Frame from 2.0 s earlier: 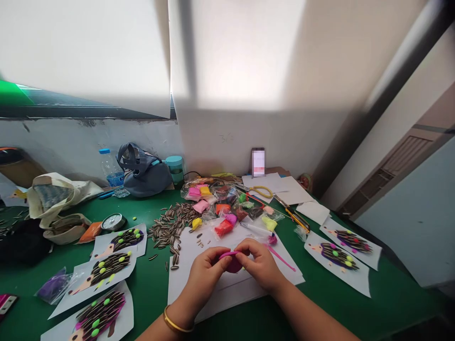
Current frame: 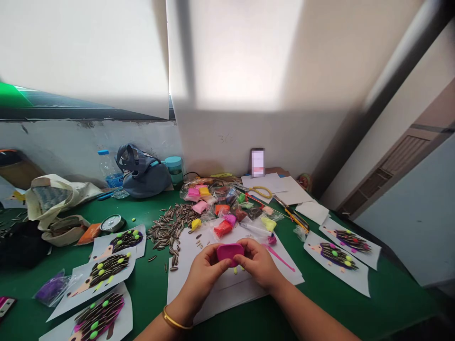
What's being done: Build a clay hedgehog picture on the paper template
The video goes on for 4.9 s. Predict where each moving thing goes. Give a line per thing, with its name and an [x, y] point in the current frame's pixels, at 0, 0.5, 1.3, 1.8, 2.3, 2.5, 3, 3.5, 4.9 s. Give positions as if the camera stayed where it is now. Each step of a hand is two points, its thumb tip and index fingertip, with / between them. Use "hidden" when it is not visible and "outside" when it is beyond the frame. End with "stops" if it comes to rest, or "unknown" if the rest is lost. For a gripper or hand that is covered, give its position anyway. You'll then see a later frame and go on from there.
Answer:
flat magenta clay oval: [230, 253] [229, 254] [229, 255] [231, 260] [232, 257] [231, 253] [231, 258] [230, 254] [238, 246]
left hand: [232, 256]/[230, 249] [231, 255]/[229, 255] [231, 256]/[231, 256] [233, 258]/[231, 259] [233, 257]/[231, 255] [234, 259]/[229, 253] [232, 258]/[229, 254] [227, 252]/[227, 253] [218, 247]/[219, 237]
right hand: [234, 256]/[234, 250] [233, 258]/[233, 252] [231, 260]/[233, 259] [235, 254]/[235, 260] [232, 259]/[233, 259] [230, 262]/[230, 252] [236, 251]/[232, 259] [242, 247]/[233, 247] [243, 242]/[239, 238]

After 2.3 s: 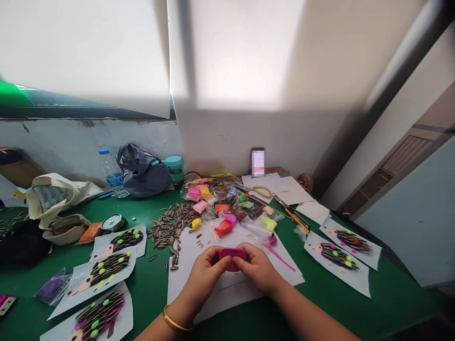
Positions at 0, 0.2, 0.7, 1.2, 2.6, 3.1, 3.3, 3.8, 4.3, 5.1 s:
flat magenta clay oval: [232, 257] [232, 253] [232, 258] [230, 254] [239, 246] [235, 252] stops
hedgehog paper template with yellow-green feet: [232, 277] [232, 277] [232, 277] [232, 277] [232, 277] [232, 277] [232, 277] [232, 277] [239, 262] [239, 262]
left hand: [233, 257]/[232, 255] [234, 258]/[230, 252] [233, 257]/[230, 254] [227, 252]/[227, 253] [218, 247]/[219, 236] [216, 251]/[222, 245] [216, 253]/[223, 247] [222, 264]/[235, 258] [224, 265]/[236, 260] [216, 253]/[223, 239]
right hand: [232, 259]/[234, 259] [230, 262]/[231, 251] [236, 251]/[232, 258] [242, 246]/[234, 247] [243, 241]/[240, 238] [241, 247]/[235, 244] [241, 247]/[235, 244] [241, 246]/[236, 243] [253, 242]/[246, 240] [242, 257]/[237, 245]

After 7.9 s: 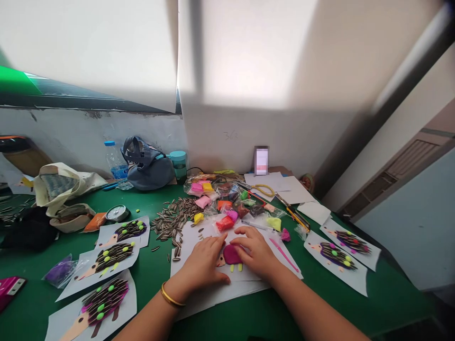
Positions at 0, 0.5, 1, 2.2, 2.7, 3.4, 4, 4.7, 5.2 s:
right hand: [238, 250]/[229, 244] [241, 269]/[224, 265] [240, 264]/[226, 258] [238, 258]/[227, 250] [250, 243]/[240, 235] [252, 250]/[237, 244] [261, 262]/[242, 248] [262, 273]/[241, 261] [250, 274]/[232, 264]

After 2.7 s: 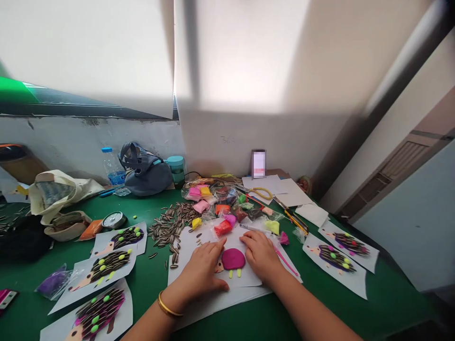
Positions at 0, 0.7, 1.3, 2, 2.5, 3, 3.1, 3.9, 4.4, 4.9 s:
left hand: [226, 291]/[228, 242] [228, 290]/[231, 244] [228, 289]/[230, 244] [228, 290]/[230, 244] [228, 290]/[230, 244] [229, 290]/[232, 245] [229, 290]/[232, 244] [236, 268]/[237, 257] [224, 257]/[225, 236] [229, 253]/[224, 244]
right hand: [249, 248]/[239, 240] [251, 255]/[235, 249] [260, 268]/[241, 253] [261, 279]/[240, 267] [250, 280]/[231, 270] [244, 243]/[241, 243] [244, 245]/[242, 245] [240, 246]/[237, 249] [242, 242]/[239, 246] [242, 244]/[238, 243]

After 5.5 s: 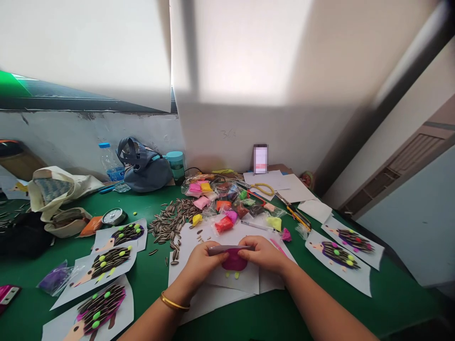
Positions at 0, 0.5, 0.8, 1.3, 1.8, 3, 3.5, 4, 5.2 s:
left hand: [231, 255]/[227, 256] [233, 257]/[227, 260] [233, 255]/[228, 260] [233, 254]/[227, 260] [231, 252]/[227, 257] [229, 246]/[224, 261] [224, 241]/[221, 256] [223, 240]/[223, 254] [227, 246]/[227, 247]
right hand: [238, 254]/[238, 255] [236, 258]/[236, 258] [236, 259]/[236, 259] [236, 252]/[236, 260] [238, 259]/[234, 256] [232, 254]/[238, 262] [237, 262]/[232, 254] [239, 265]/[231, 249] [240, 262]/[232, 246]

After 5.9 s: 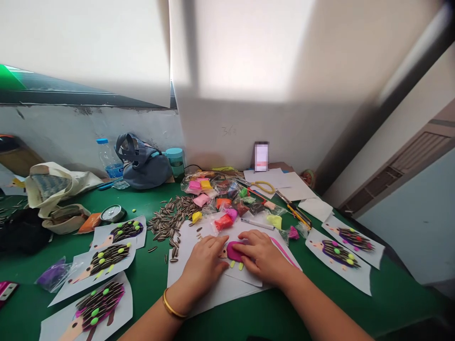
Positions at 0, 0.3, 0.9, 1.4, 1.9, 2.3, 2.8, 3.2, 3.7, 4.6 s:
right hand: [244, 257]/[232, 248] [239, 258]/[230, 248] [235, 258]/[228, 250] [236, 254]/[229, 243] [244, 247]/[234, 242] [240, 251]/[231, 242] [237, 253]/[228, 244] [235, 253]/[227, 244] [235, 255]/[225, 245] [239, 262]/[227, 260]

